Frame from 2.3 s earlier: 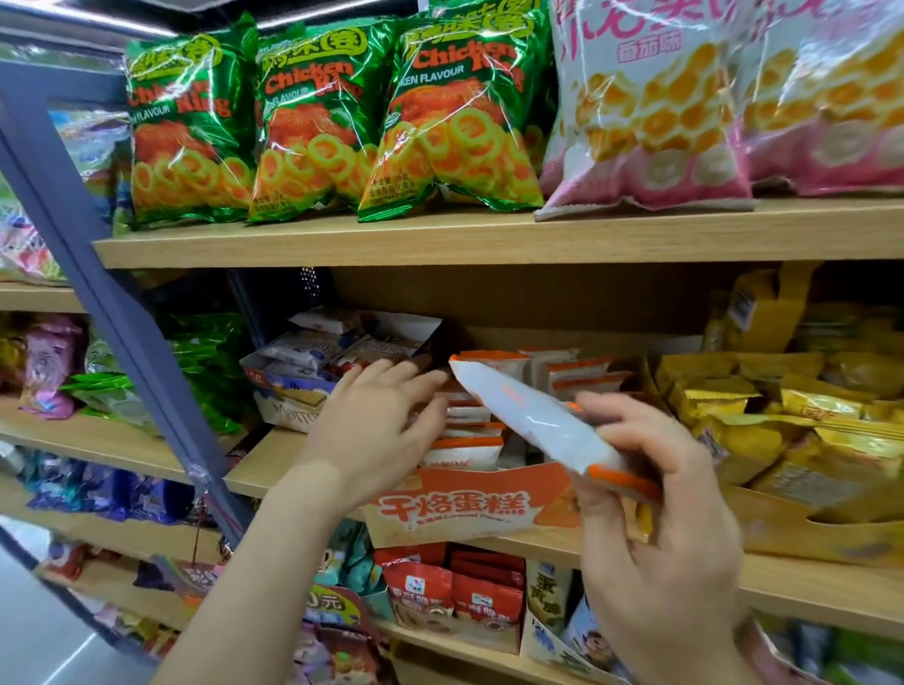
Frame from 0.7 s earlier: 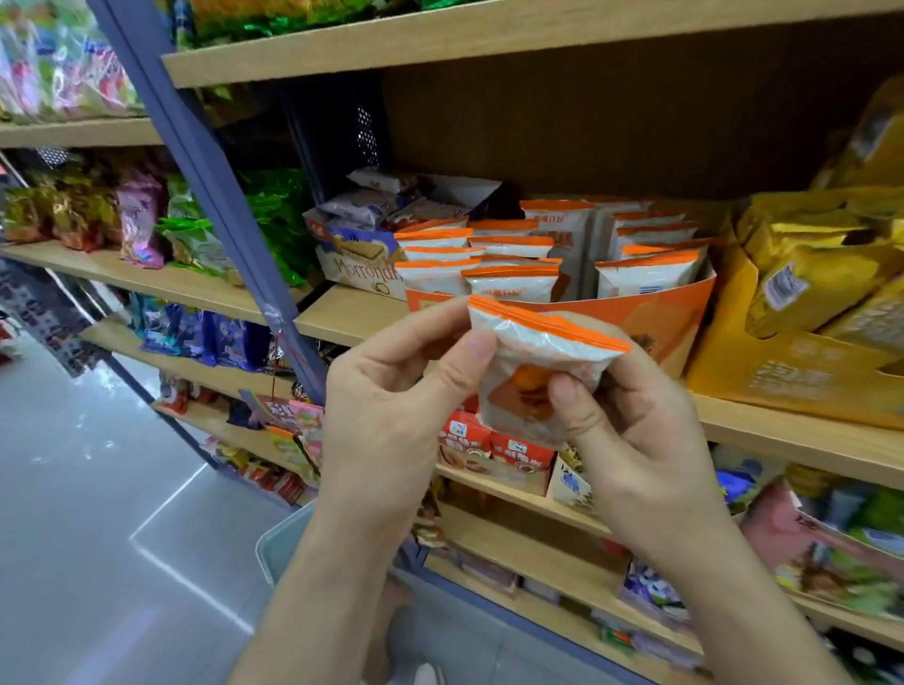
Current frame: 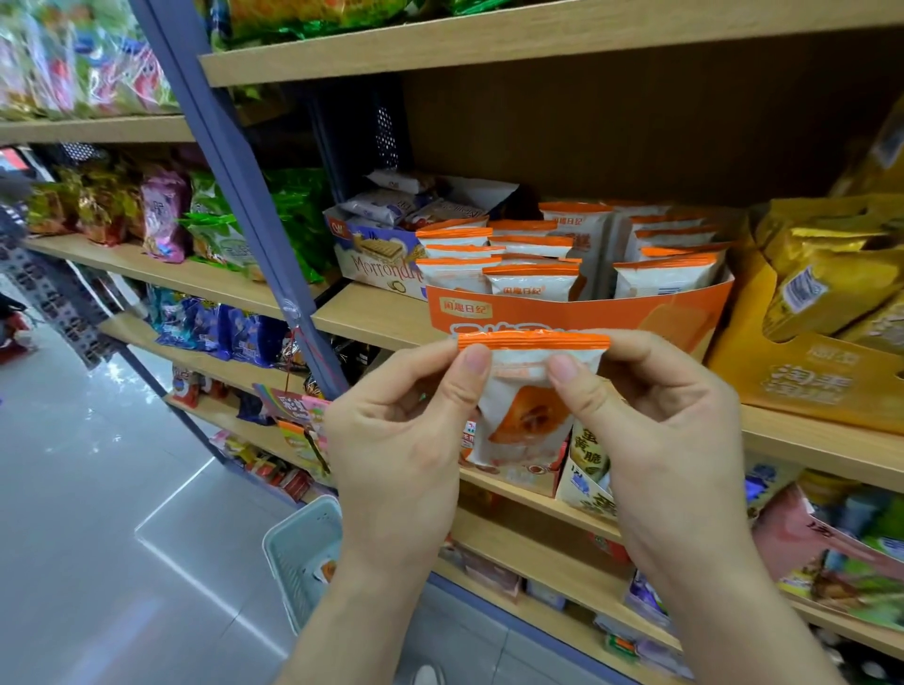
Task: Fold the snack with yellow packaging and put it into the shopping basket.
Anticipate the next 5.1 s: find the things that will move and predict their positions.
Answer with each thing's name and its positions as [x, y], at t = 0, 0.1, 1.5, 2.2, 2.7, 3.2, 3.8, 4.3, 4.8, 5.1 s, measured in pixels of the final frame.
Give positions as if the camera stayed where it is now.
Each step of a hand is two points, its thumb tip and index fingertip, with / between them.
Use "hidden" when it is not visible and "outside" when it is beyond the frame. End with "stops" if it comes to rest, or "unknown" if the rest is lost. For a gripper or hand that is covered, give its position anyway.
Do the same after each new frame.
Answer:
white and orange cake packet: [525, 400] [525, 400] [528, 444] [506, 422] [488, 426] [472, 403] [469, 408] [474, 404] [459, 409] [456, 406]
left hand: [483, 354]/[487, 331] [483, 356]/[487, 330] [490, 399]/[497, 369] [485, 396]/[498, 363] [469, 409]/[475, 383] [404, 381]/[414, 366] [408, 381]/[419, 373] [456, 402]/[456, 384] [416, 390]/[420, 369] [470, 397]/[466, 365]
right hand: [565, 369]/[560, 337] [565, 368]/[558, 341] [540, 384]/[536, 394] [480, 423]/[485, 390] [505, 418]/[466, 390] [509, 417]/[488, 380] [499, 406]/[482, 369] [488, 411]/[474, 383] [496, 417]/[480, 367] [474, 420]/[471, 367]

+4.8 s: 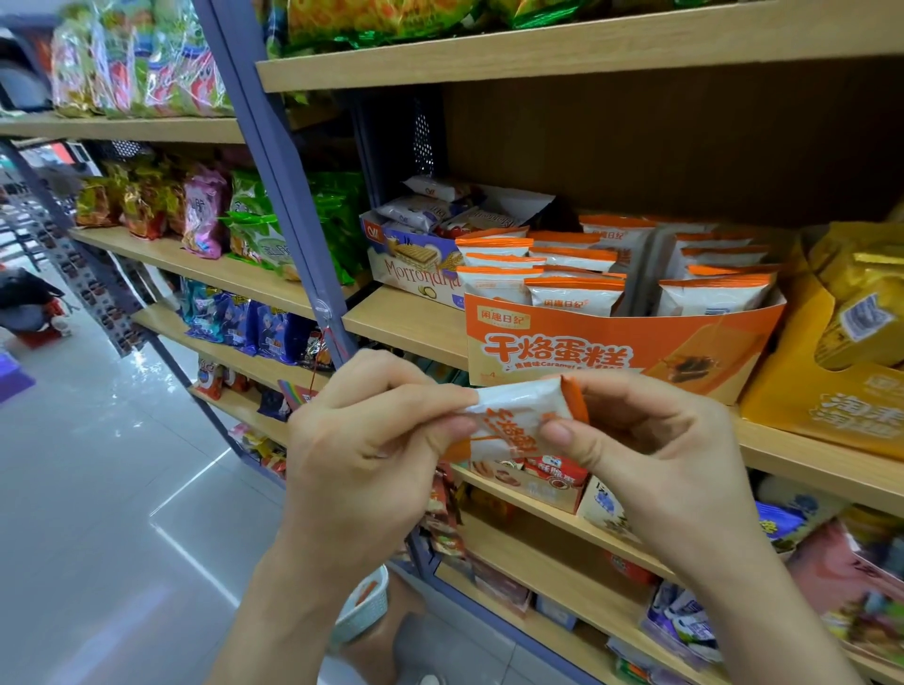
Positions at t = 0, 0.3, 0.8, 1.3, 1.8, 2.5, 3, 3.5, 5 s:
white and orange cake packet: [506, 421] [505, 418] [514, 436] [516, 444] [533, 446] [598, 423] [618, 373] [628, 327] [658, 203]
left hand: [461, 399]/[466, 379] [518, 410]/[517, 378] [502, 406]/[498, 386] [498, 360]/[490, 371] [514, 386]/[520, 375] [576, 334]/[575, 312] [559, 274]/[572, 259] [552, 217]/[556, 232] [544, 292]/[573, 277]
right hand: [547, 432]/[532, 381] [522, 434]/[523, 380] [551, 415]/[531, 390] [567, 387]/[529, 368] [563, 396]/[543, 363] [582, 319]/[589, 296] [614, 317]/[589, 270] [657, 342]/[622, 253] [715, 205]/[751, 159]

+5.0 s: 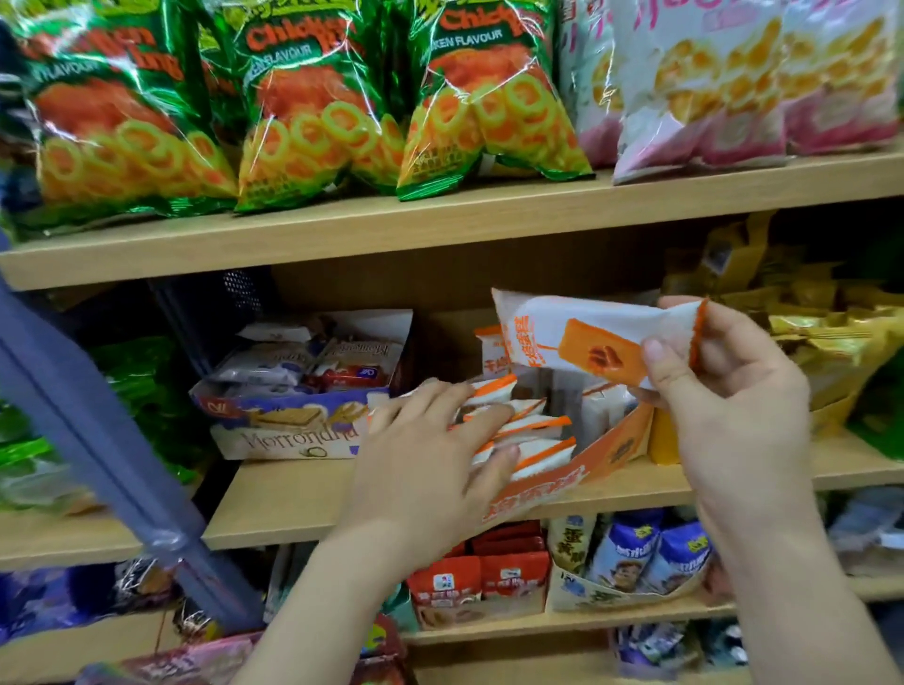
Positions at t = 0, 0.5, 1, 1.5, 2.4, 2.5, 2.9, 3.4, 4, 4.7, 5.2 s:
white and orange cake packet: [596, 339] [519, 350] [579, 371] [570, 400] hidden hidden hidden hidden hidden hidden hidden
white and orange cake packet: hidden hidden hidden hidden [616, 389] [628, 382] [754, 332] [775, 491] [751, 624] outside outside
left hand: [514, 442]/[508, 404] [516, 481]/[507, 441] [486, 409]/[494, 377] [522, 391]/[518, 375] [588, 417]/[566, 409] [596, 420]/[568, 405] [604, 419]/[584, 397] [784, 475]/[748, 442] [787, 626]/[712, 535] [618, 672]/[616, 632] [641, 680]/[634, 634]
right hand: [649, 336]/[664, 298] [534, 333]/[530, 293] [598, 350]/[577, 339] [572, 378]/[554, 373] [616, 366]/[609, 366] [631, 342]/[618, 340] [844, 330]/[834, 312] [825, 388]/[835, 384] [739, 496]/[685, 493] [714, 652]/[641, 607] [755, 630]/[740, 652]

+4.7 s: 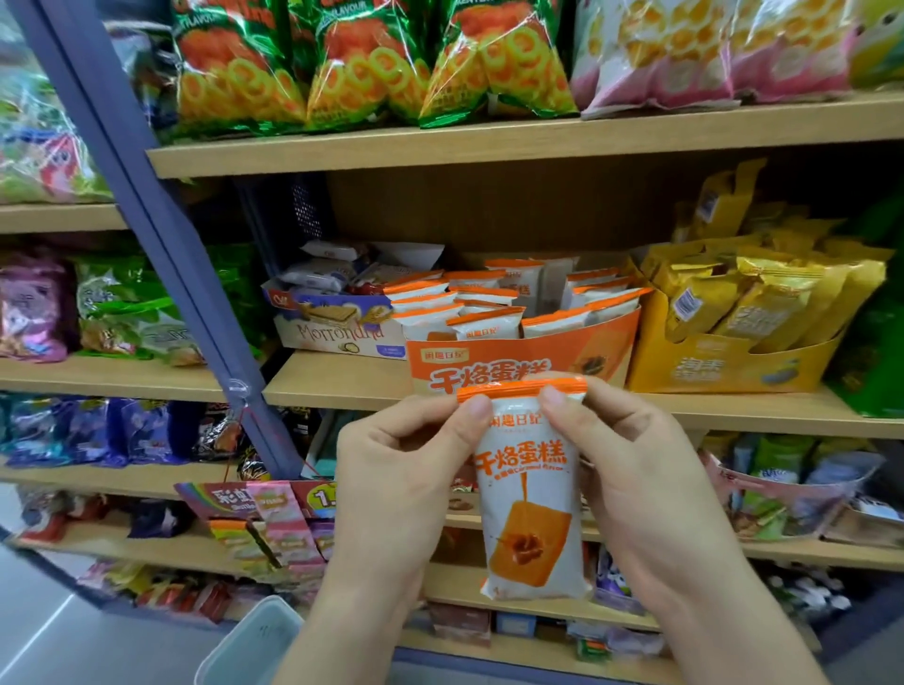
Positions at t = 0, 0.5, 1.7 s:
white and orange cake packet: [530, 487] [549, 479] [527, 427]
left hand: [487, 405]/[498, 397] [496, 404]/[511, 402] [474, 371]/[479, 374]
right hand: [541, 393]/[515, 382] [572, 388]/[564, 404] [535, 424]/[518, 372]

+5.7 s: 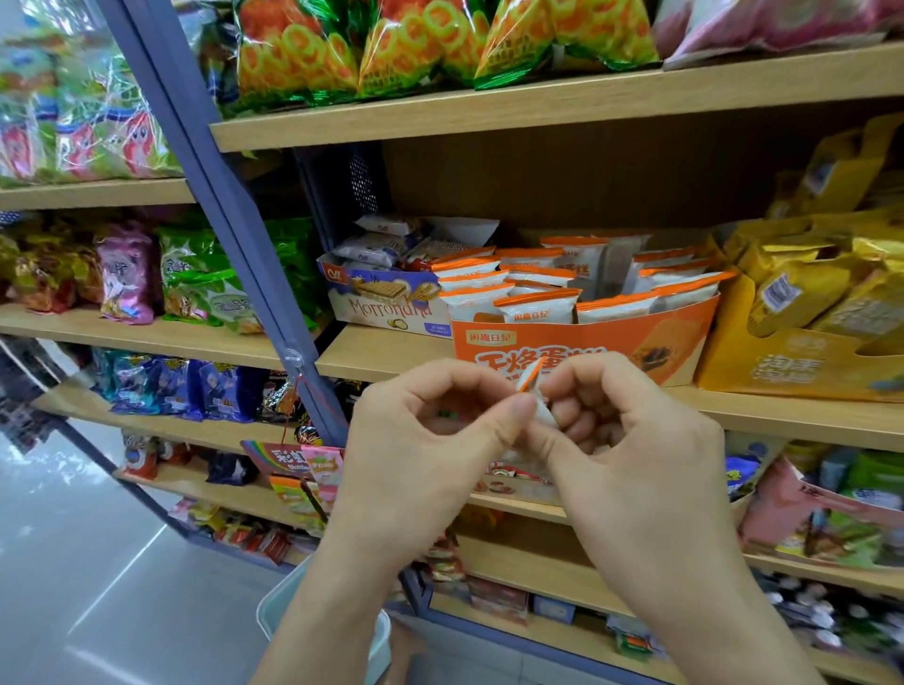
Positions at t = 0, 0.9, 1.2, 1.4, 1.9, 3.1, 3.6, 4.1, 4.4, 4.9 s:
white and orange cake packet: [534, 410] [540, 419] [564, 464] [584, 501] [547, 424] [579, 400] [708, 321] [694, 202] [618, 271] [621, 310]
left hand: [532, 392]/[528, 395] [482, 376]/[498, 366] [508, 389]/[526, 359] [509, 419]/[515, 386] [446, 369]/[457, 344] [548, 385]/[566, 357] [666, 303]/[682, 277] [591, 279]/[579, 282] [604, 295]/[588, 246] [615, 284]/[605, 280]
right hand: [499, 426]/[530, 403] [495, 463]/[503, 344] [505, 462]/[535, 323] [521, 445]/[508, 360] [569, 412]/[544, 376] [614, 382]/[584, 346] [753, 287]/[754, 251] [748, 198]/[723, 151] [646, 268]/[620, 251] [614, 314]/[605, 294]

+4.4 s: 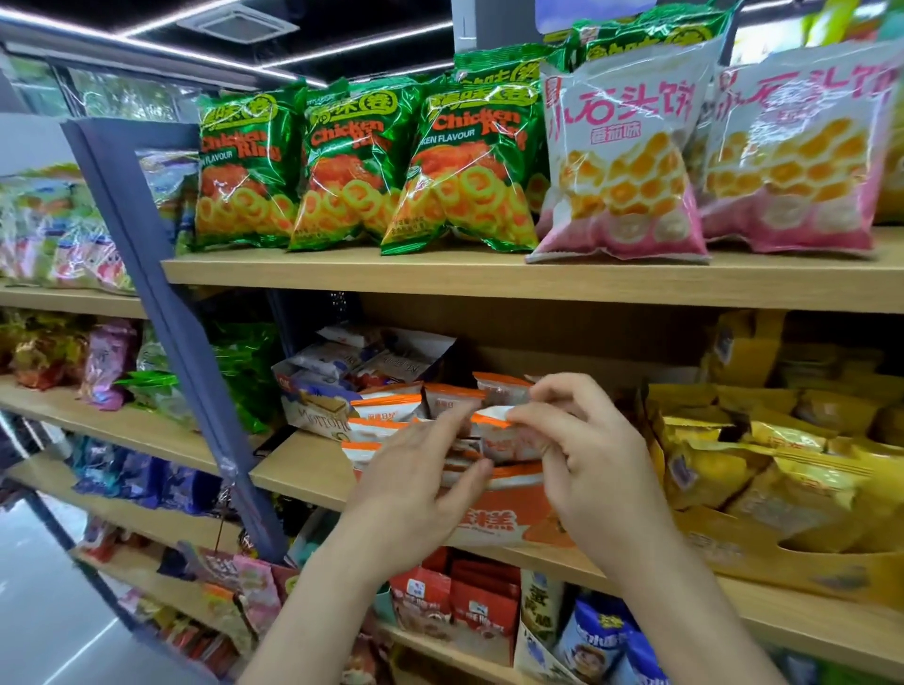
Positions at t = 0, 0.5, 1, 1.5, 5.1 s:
white and orange cake packet: [506, 435] [517, 472] hidden hidden hidden
white and orange cake packet: [501, 390] [501, 390] [494, 409] [535, 410] [484, 544]
left hand: [492, 459]/[487, 401] [507, 447]/[513, 431] [498, 496]/[499, 494] [507, 459]/[509, 454] [384, 570]/[407, 512]
right hand: [535, 434]/[508, 415] [511, 475]/[501, 453] [486, 412]/[488, 378] [571, 415]/[579, 387] [422, 602]/[437, 531]

